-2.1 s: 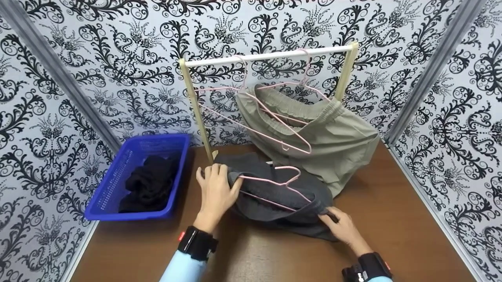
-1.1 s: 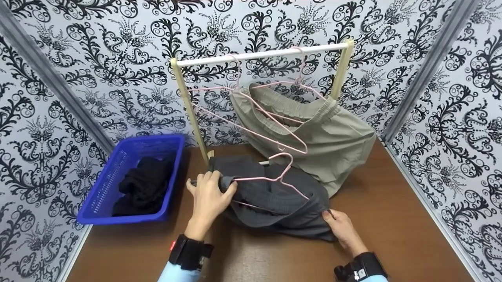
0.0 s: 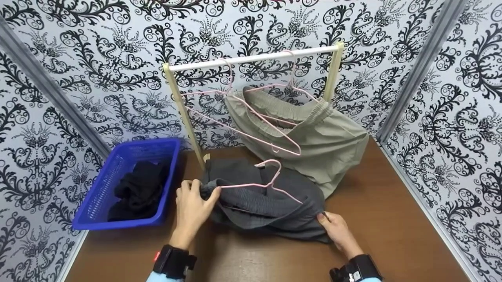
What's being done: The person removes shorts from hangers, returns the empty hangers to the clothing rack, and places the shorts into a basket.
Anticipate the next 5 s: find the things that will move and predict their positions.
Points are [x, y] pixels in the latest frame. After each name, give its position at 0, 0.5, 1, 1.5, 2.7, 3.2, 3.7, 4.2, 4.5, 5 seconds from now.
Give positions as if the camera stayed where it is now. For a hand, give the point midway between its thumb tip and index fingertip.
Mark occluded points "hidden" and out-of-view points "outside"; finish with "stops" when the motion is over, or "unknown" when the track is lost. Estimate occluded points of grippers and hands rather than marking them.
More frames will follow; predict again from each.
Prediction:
pink wire hanger: [263, 193] [262, 194] [262, 194] [261, 193] [265, 185] [265, 183] [266, 181] [265, 180] [265, 177] [270, 174]
left hand: [212, 190] [205, 190] [201, 189] [196, 187] [186, 178] [184, 178] [187, 181] [192, 185] [190, 184] [195, 183]
right hand: [318, 219] [322, 222] [321, 223] [321, 219] [320, 213] [322, 212] [323, 212] [321, 214] [321, 213] [322, 209]

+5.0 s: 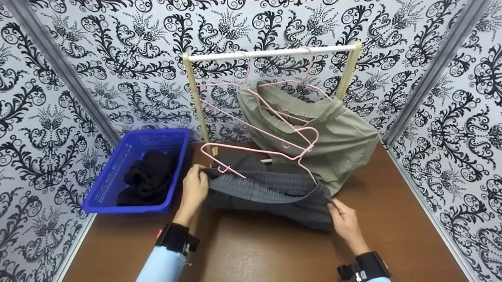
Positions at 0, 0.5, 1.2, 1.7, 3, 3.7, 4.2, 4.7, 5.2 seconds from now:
pink wire hanger: [278, 168] [277, 171] [273, 174] [274, 174] [270, 174] [267, 176] [263, 181] stops
left hand: [205, 173] [206, 173] [211, 173] [213, 174] [208, 166] [229, 165] [238, 170] [243, 173] [241, 174]

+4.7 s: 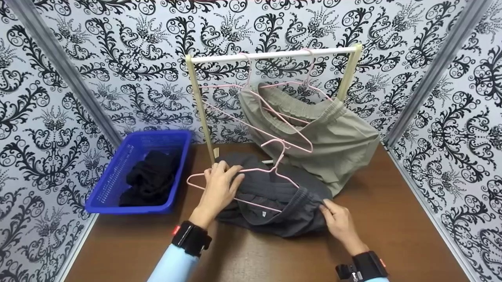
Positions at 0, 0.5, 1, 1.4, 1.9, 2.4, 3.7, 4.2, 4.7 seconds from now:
pink wire hanger: [263, 184] [262, 183] [259, 181] [256, 179] [254, 177] [252, 175] [249, 173] [249, 171] [255, 175]
left hand: [244, 174] [243, 174] [239, 173] [236, 171] [232, 169] [230, 168] [224, 166] [222, 166] [229, 169]
right hand: [324, 211] [322, 209] [323, 204] [326, 203] [329, 202] [331, 203] [335, 210] [336, 211] [338, 207]

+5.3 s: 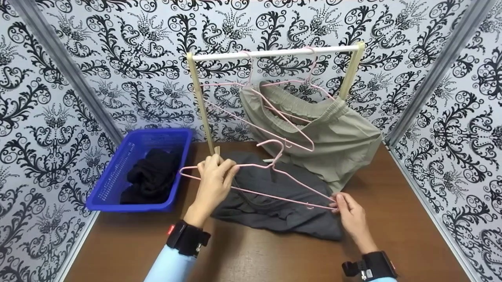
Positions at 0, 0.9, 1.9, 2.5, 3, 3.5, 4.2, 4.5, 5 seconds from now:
pink wire hanger: [264, 179] [270, 181] [274, 173] [279, 164] [282, 157] [283, 152] [283, 139] [279, 132] [273, 118]
right hand: [337, 199] [330, 208] [335, 206] [338, 203] [341, 201] [341, 197] [341, 187] [339, 180] [334, 166]

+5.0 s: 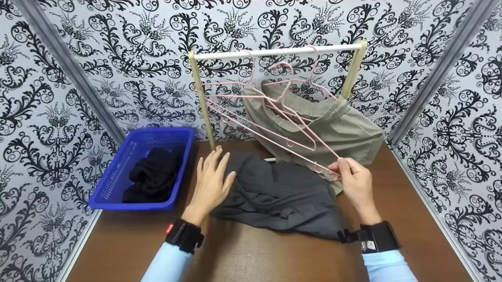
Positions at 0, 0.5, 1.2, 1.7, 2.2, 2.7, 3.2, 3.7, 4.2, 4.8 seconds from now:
pink wire hanger: [275, 117] [262, 107] [253, 103] stops
left hand: [232, 164] [231, 165] [234, 166] [237, 169] [238, 172] [238, 169] [245, 168] [249, 168] [254, 172] [260, 181]
right hand: [336, 165] [329, 151] [317, 138] [311, 135] [308, 138] [311, 144] [320, 153] [327, 160] [326, 172] [320, 182]

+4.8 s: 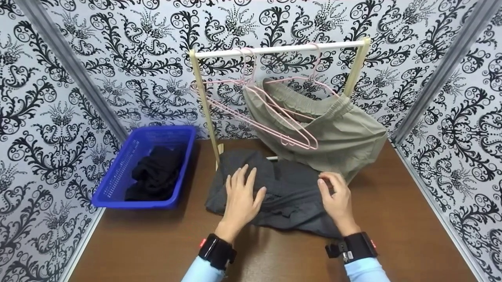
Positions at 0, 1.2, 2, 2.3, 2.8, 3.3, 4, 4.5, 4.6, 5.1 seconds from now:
left hand: [262, 180] [276, 195] [278, 195] [281, 194] [287, 194] [281, 190] [274, 194] [273, 201] [273, 201] [268, 200]
right hand: [322, 180] [311, 192] [305, 191] [305, 191] [304, 192] [302, 191] [299, 192] stops

